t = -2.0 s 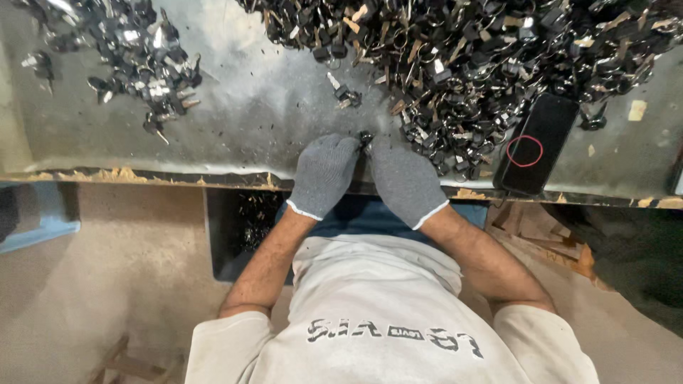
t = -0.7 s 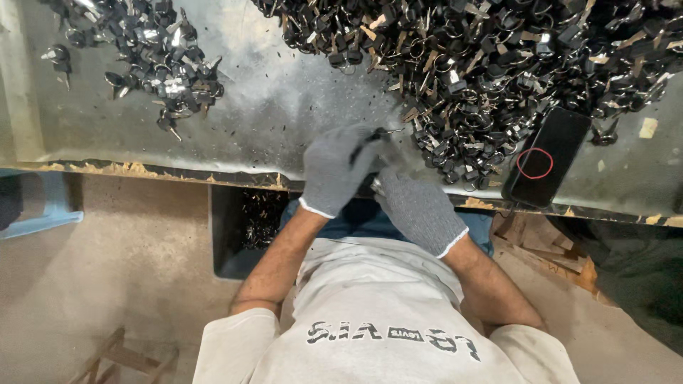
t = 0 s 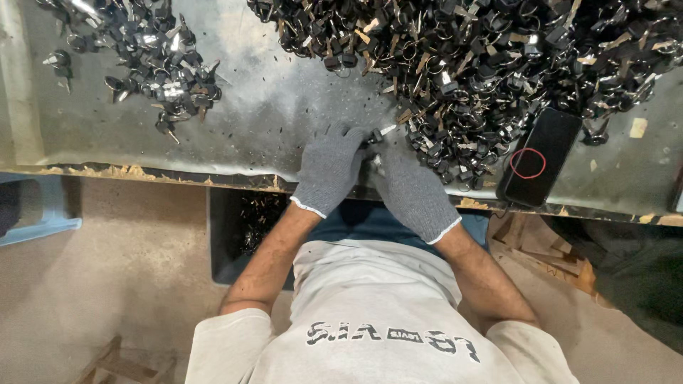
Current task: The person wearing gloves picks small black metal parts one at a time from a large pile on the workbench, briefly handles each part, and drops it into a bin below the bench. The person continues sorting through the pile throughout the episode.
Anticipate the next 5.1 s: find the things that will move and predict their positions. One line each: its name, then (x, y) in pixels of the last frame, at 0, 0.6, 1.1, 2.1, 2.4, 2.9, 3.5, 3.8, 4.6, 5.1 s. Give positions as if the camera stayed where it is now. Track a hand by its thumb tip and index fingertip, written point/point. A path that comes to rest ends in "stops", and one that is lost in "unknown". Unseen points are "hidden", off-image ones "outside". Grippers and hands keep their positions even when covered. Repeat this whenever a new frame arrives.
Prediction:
black-headed keys on ring: (374, 138) (366, 143) (370, 139) (360, 136) (359, 140) (363, 146) (359, 146) (369, 141) (360, 136) (366, 142)
small metal trimming tool: (377, 162) (373, 150) hidden hidden (369, 148) (367, 166) (372, 168) (378, 156) (371, 157) (367, 158)
left hand: (361, 153)/(362, 133) (355, 159)/(355, 144) (354, 161)/(359, 149) (350, 164)/(361, 143) (348, 161)/(348, 132) (350, 160)/(356, 140) (346, 157)/(336, 122) (360, 145)/(355, 112) (353, 157)/(353, 148) (358, 163)/(352, 161)
right hand: (374, 178)/(382, 149) (373, 167)/(380, 147) (377, 161)/(378, 154) (373, 172)/(377, 161) (364, 156)/(378, 117) (378, 170)/(386, 171) (369, 176)/(380, 137) (378, 170)/(391, 155) (377, 167)/(384, 132) (366, 171)/(376, 161)

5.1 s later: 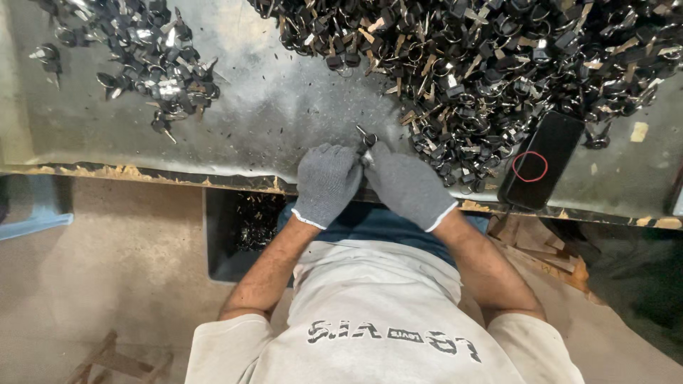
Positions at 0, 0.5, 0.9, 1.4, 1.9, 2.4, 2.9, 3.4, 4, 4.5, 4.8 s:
black-headed keys on ring: (367, 142) (287, 119) (215, 99) stops
black-headed keys on ring: (344, 62) (344, 62) (359, 105) (362, 136) (367, 148) (370, 136) (363, 132) (364, 131) (367, 129) (367, 136) (365, 136)
small metal trimming tool: (367, 158) (376, 157) (379, 159) (367, 150) (380, 164) (398, 153) hidden hidden hidden hidden hidden
left hand: (358, 163)/(352, 161) (320, 126)/(318, 123) (350, 122)/(342, 108) (351, 157)/(349, 147) (356, 159)/(360, 144) (361, 150)/(357, 131) (353, 155)/(355, 145) (349, 156)/(353, 145) (352, 149)/(356, 138) (354, 152)/(353, 145) (348, 155)/(347, 125)
right hand: (367, 171)/(377, 161) (376, 167)/(388, 148) (380, 167)/(395, 128) (368, 166)/(379, 131) (371, 171)/(385, 151) (389, 168)/(405, 160) (373, 156)/(381, 143) (380, 160)/(379, 140) (382, 157)/(383, 137) (380, 149)/(385, 141) (379, 166)/(380, 144)

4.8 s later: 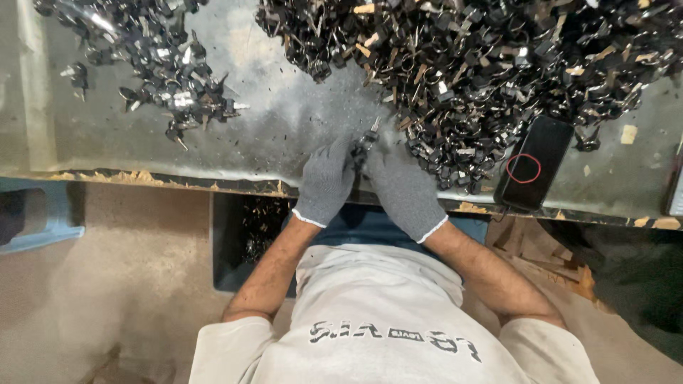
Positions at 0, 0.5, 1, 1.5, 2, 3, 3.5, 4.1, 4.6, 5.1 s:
black-headed keys on ring: (365, 144) (366, 145) (363, 154) (369, 154) (372, 156) (223, 54) stops
black-headed keys on ring: (318, 69) (318, 69) (318, 69) (318, 69) (318, 69) (360, 120) (384, 146) (373, 140) stops
left hand: (350, 163)/(348, 134) (351, 167)/(352, 147) (357, 178)/(351, 178) (361, 171)/(350, 174) (362, 172)/(356, 171) (354, 137)/(356, 103) (375, 160)/(376, 144) (354, 156)/(359, 143) (356, 162)/(362, 143) (358, 157)/(361, 144)
right hand: (379, 173)/(380, 152) (370, 171)/(385, 131) (375, 178)/(384, 175) (379, 172)/(390, 157) (381, 170)/(390, 159) (372, 178)/(385, 157) (386, 170)/(396, 161) (375, 166)/(387, 152) (380, 162)/(382, 155) (380, 157)/(393, 122)

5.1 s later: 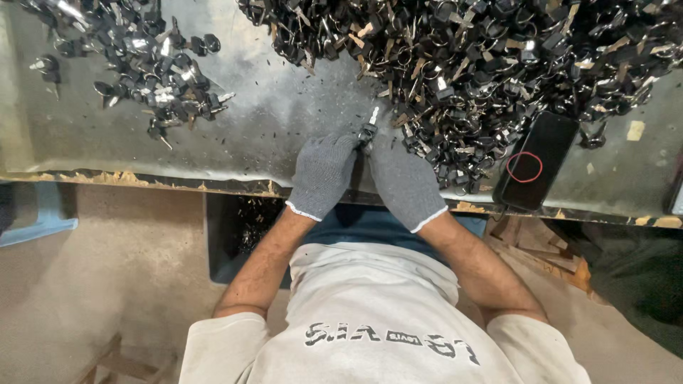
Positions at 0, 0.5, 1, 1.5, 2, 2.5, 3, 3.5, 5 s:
black-headed keys on ring: (366, 133) (353, 135) (366, 138) (371, 147) (367, 135) (367, 140) (367, 139) (368, 149) (362, 139)
small metal trimming tool: (372, 147) (374, 145) (374, 152) (374, 158) hidden hidden hidden (358, 187) (363, 155)
left hand: (353, 152)/(356, 139) (351, 156)/(342, 122) (350, 160)/(361, 141) (356, 159)/(347, 154) (351, 165)/(366, 144) (352, 162)/(357, 148) (351, 164)/(357, 150) (363, 156)/(381, 124) (348, 161)/(354, 136)
right hand: (375, 153)/(389, 116) (373, 156)/(385, 145) (366, 173)/(374, 158) (370, 169)/(378, 138) (371, 168)/(377, 166) (370, 166)/(383, 129) (383, 160)/(390, 148) (361, 199)/(368, 181) (363, 171)/(378, 152)

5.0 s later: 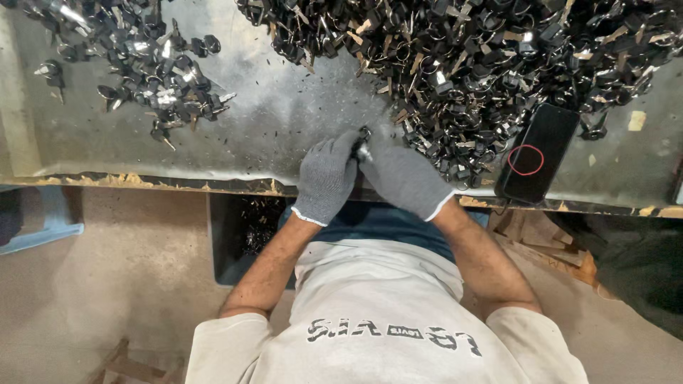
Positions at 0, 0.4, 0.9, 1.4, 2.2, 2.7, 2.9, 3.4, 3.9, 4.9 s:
black-headed keys on ring: (363, 137) (367, 153) hidden hidden hidden hidden hidden hidden hidden hidden
black-headed keys on ring: hidden hidden hidden (357, 138) (355, 137) (359, 139) (358, 140) (355, 137) (367, 148) hidden
black-headed keys on ring: hidden hidden hidden (354, 105) (354, 105) (354, 105) (354, 105) (354, 105) (354, 105) (360, 137)
small metal trimming tool: (364, 153) (364, 153) (365, 153) (378, 141) (369, 150) (367, 150) (366, 150) (364, 151) (367, 153) (373, 158)
left hand: (350, 158)/(355, 134) (358, 161)/(350, 157) (306, 52)/(281, 50) (355, 152)/(352, 129) (352, 155)/(350, 145) (347, 159)/(342, 124) (348, 169)/(351, 143) (348, 160)/(346, 139) (357, 175)/(350, 173) (354, 153)/(345, 137)
right hand: (365, 169)/(379, 149) (375, 175)/(386, 143) (365, 167)/(375, 142) (377, 156)/(393, 149) (368, 165)/(374, 126) (375, 162)/(379, 140) (369, 173)/(379, 166) (362, 165)/(375, 123) (372, 171)/(380, 168) (371, 170)/(380, 153)

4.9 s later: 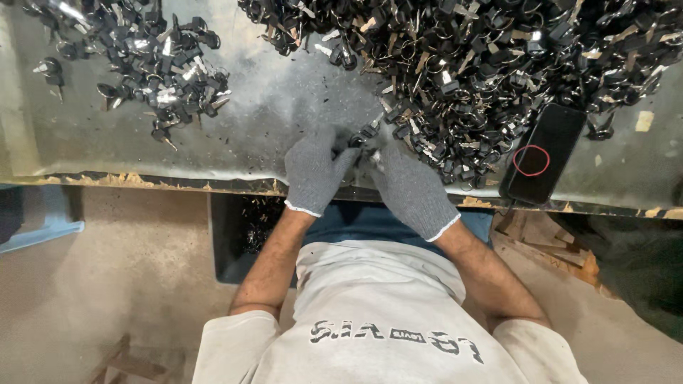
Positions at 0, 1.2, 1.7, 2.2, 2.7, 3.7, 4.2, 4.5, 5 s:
black-headed keys on ring: hidden hidden hidden hidden hidden (397, 124) (366, 139) stops
left hand: (357, 153)/(347, 137) (350, 162)/(360, 142) (354, 162)/(353, 153) (347, 166)/(358, 145) (352, 165)/(361, 146) (393, 139)/(388, 125) (352, 153)/(352, 140) (353, 160)/(356, 144) (354, 159)/(357, 147)
right hand: (374, 170)/(383, 152) (377, 166)/(385, 164) (375, 172)/(387, 162) (371, 170)/(376, 161) (377, 168)/(380, 154) (382, 186)/(386, 156) (366, 167)/(378, 153) (378, 164)/(382, 162) (376, 160)/(383, 156)

